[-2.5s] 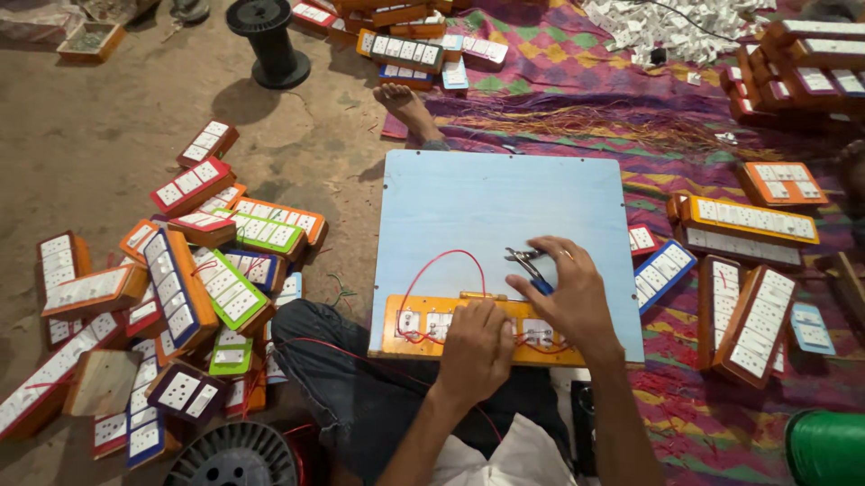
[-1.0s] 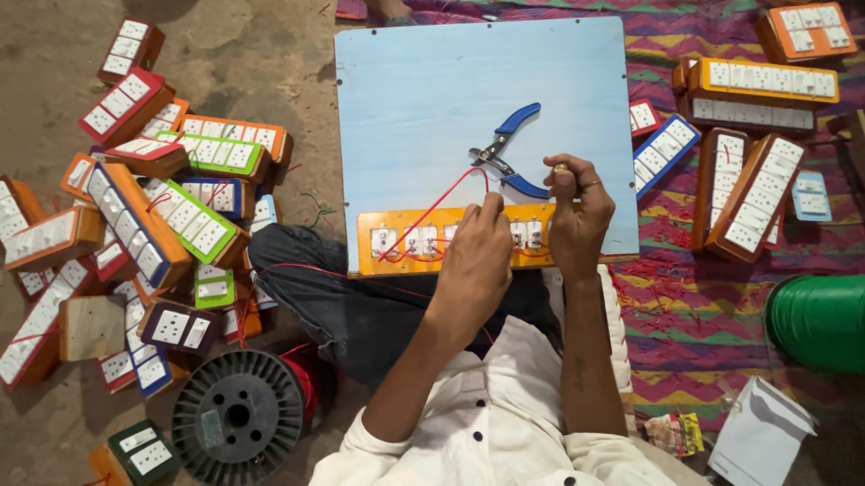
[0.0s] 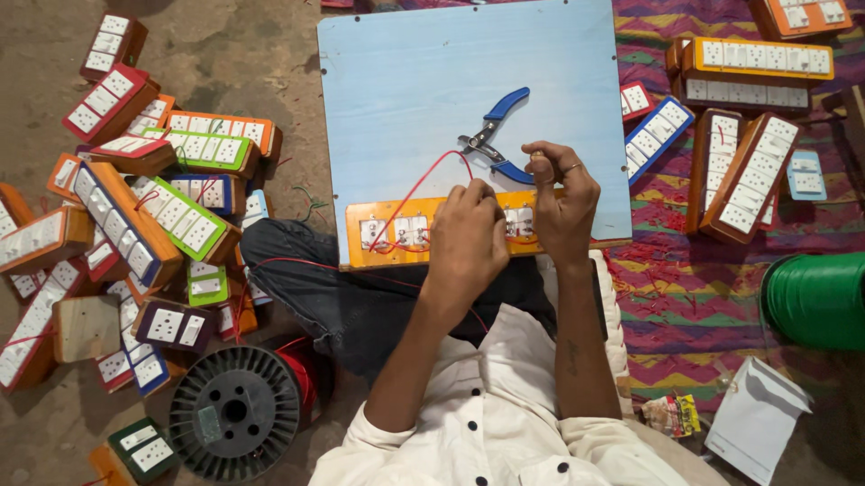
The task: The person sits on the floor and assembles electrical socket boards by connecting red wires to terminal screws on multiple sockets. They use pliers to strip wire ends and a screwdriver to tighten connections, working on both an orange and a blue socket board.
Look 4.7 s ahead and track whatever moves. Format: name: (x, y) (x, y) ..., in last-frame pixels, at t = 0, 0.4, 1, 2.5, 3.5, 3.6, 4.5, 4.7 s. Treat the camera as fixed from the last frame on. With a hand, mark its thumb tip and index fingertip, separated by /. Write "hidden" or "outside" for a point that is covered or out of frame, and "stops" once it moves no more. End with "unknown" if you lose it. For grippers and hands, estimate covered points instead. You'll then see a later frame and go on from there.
orange socket panel: (454, 229) (457, 227) (457, 227) (455, 227) (450, 349) (444, 347) (460, 368) (469, 362)
yellow-handled screwdriver: (538, 165) (591, 188) (543, 208) (553, 168) (486, 189) stops
short red wire: (451, 153) (443, 155) (441, 155) (453, 157) (534, 400) (544, 424) (480, 445) (492, 431)
left hand: (499, 223)/(499, 218) (497, 231)/(507, 200) (512, 234)/(507, 219) (517, 236)/(499, 215) (373, 288)/(480, 283) (363, 294)/(481, 288) (382, 370)/(544, 339) (386, 376)/(541, 335)
right hand: (534, 146)/(528, 142) (591, 191)/(610, 170) (555, 211)/(557, 193) (530, 169)/(562, 159) outside/(578, 462) outside/(570, 472) (624, 434)/(630, 445) (637, 444)/(631, 441)

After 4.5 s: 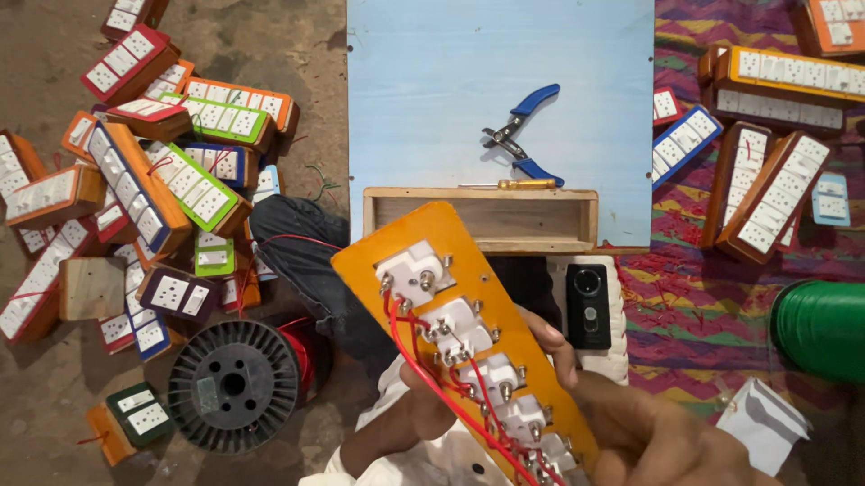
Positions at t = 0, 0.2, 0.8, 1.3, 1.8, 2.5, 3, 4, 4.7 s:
orange socket panel: (473, 358) (483, 351) (439, 347) (563, 228) (515, 162) (501, 174) (474, 192) (443, 237) (129, 223)
wooden box of orange panel: (487, 219) (487, 219) (487, 219) (487, 219) (487, 219) (487, 219) (487, 219) (421, 278) (143, 230)
short red wire: (487, 435) (500, 422) (461, 423) (552, 348) (499, 218) hidden hidden (454, 288) hidden
left hand: (399, 351)/(559, 336) (402, 356)/(556, 332) (372, 380)/(500, 304) (344, 331)/(434, 225) (493, 231)/(500, 219) (487, 221)/(492, 210) (483, 232)/(475, 230) (446, 261)/(448, 199) (186, 209)/(131, 203)
right hand: (632, 437)/(637, 448) (645, 447)/(639, 443) (661, 443)/(605, 384) (619, 369)/(659, 271) (535, 230)/(580, 189) (524, 236)/(564, 189) (521, 253)/(547, 194) (499, 265)/(513, 204) (729, 190)/(702, 187)

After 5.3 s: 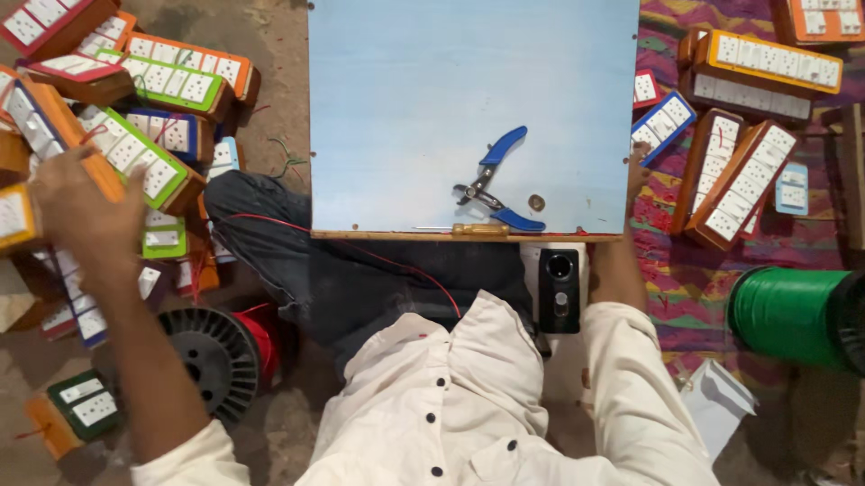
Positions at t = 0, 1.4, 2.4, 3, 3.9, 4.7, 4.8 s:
blue socket panel: hidden (459, 185) (471, 177) (469, 170) (466, 151) (448, 129) (452, 134)
wooden box of blue panel: hidden (460, 220) (472, 212) (472, 211) (435, 210) (389, 214) (389, 214)
left hand: (147, 173)/(90, 156) (424, 194)/(400, 148) (430, 188)/(400, 144) (352, 145)/(385, 139) (296, 145)/(377, 135) (282, 152)/(364, 134) (283, 152)/(365, 136)
right hand: (601, 116)/(624, 122) (515, 230)/(538, 162) (575, 139)/(558, 133) (664, 128)/(593, 105) (474, 225)/(456, 210) (380, 208)/(372, 185) (386, 205)/(379, 184)

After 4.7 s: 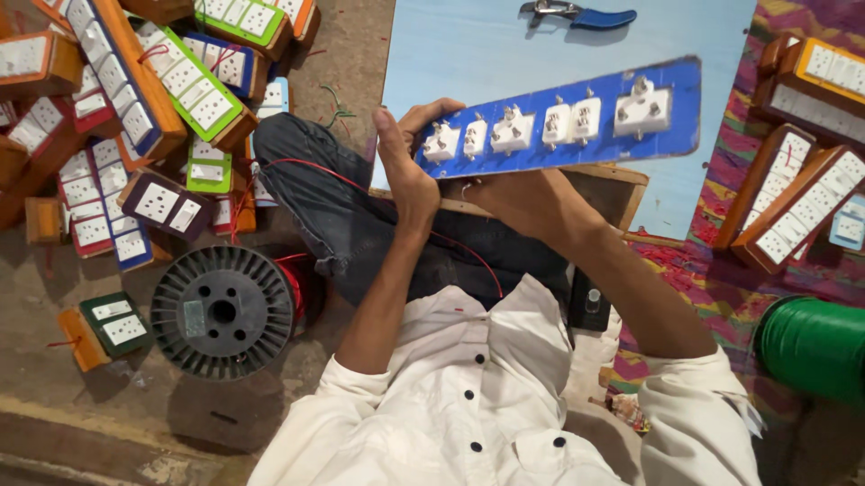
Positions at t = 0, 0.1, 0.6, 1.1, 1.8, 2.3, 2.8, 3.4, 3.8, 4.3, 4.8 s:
blue socket panel: (551, 124) (555, 130) (547, 138) (550, 142) (560, 171) (558, 167) (558, 168) (548, 163) (540, 108) (533, 104) (533, 104)
left hand: (379, 112)/(457, 111) (382, 113)/(458, 113) (383, 117)/(456, 118) (410, 111)/(454, 115) (457, 128)/(480, 126) (459, 130)/(479, 123) (460, 131)/(480, 123) (435, 122)/(467, 121) (375, 106)/(448, 107) (360, 113)/(438, 104) (361, 112)/(440, 106)
right hand: (457, 190)/(453, 165) (460, 188)/(458, 165) (467, 193)/(463, 171) (500, 217)/(497, 206) (615, 182)/(627, 170) (601, 170)/(616, 166) (600, 161)/(617, 173) (597, 148)/(616, 191) (503, 205)/(489, 191) (466, 194)/(445, 180) (445, 184)/(435, 161)

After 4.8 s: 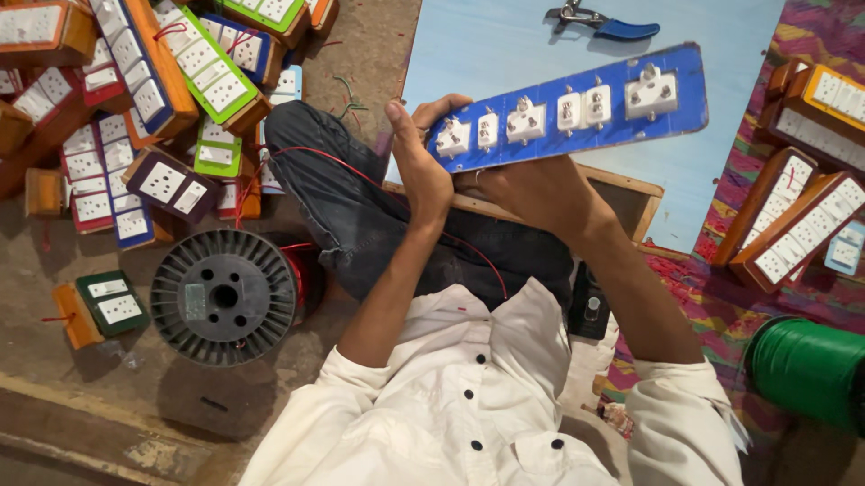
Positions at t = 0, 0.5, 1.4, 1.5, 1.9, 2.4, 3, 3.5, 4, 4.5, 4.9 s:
blue socket panel: (560, 113) (558, 115) (558, 119) (555, 117) (556, 122) (555, 141) (557, 175) (547, 184) (550, 187) (552, 188) (562, 178)
wooden box of blue panel: (557, 197) (557, 197) (557, 197) (557, 197) (557, 197) (557, 197) (557, 197) (557, 197) (557, 197) (557, 197) (560, 218)
left hand: (391, 107)/(465, 108) (391, 108)/(465, 109) (394, 111)/(465, 112) (392, 112)/(464, 111) (393, 111)/(464, 113) (425, 115)/(466, 113) (454, 138)/(487, 128) (463, 146)/(492, 132) (470, 148)/(493, 132) (475, 151)/(494, 133) (467, 138)/(490, 130)
right hand: (466, 186)/(457, 162) (487, 197)/(469, 181) (483, 196)/(467, 182) (483, 196)/(468, 182) (484, 193)/(477, 185) (522, 222)/(524, 209) (598, 182)/(605, 175) (520, 185)/(519, 176) (513, 187)/(526, 179) (505, 176)/(526, 183) (697, 130)/(670, 156)

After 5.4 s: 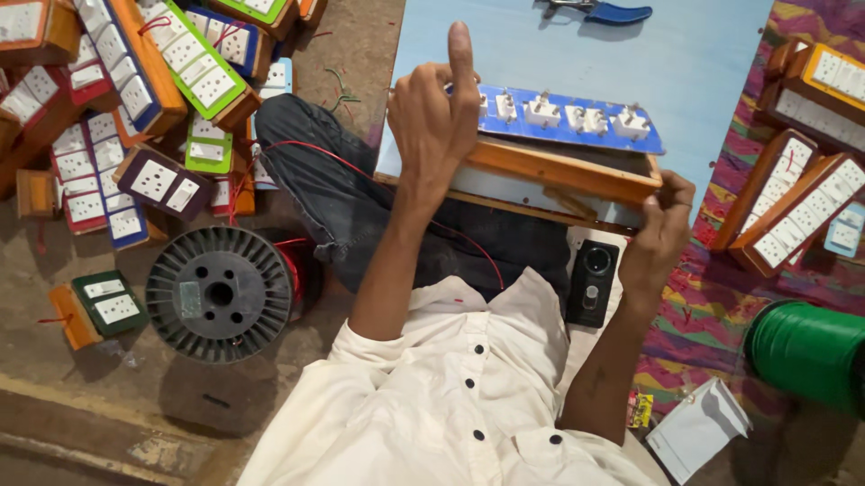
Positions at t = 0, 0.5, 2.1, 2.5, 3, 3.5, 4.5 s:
blue-handled pliers: (592, 8) (592, 8) hidden (762, 156) (573, 249) (580, 256) (599, 43)
yellow-handled screwdriver: (570, 203) (565, 206) (579, 126) stops
blue socket panel: (557, 117) (561, 98) (549, 166) stops
wooden box of blue panel: (554, 165) (562, 151) (540, 201) (540, 201) hidden hidden hidden
long red wire: (368, 175) (368, 175) (368, 175) (380, 188) (405, 219) (412, 216) (402, 211)
left hand: (461, 36)/(473, 95) (464, 45)/(472, 67) (484, 211)/(480, 188) (484, 261)/(501, 254) (548, 212)/(549, 198) (566, 253)/(550, 237) (528, 193)/(533, 207)
right hand: (653, 199)/(657, 177) (583, 219)/(587, 202) unknown

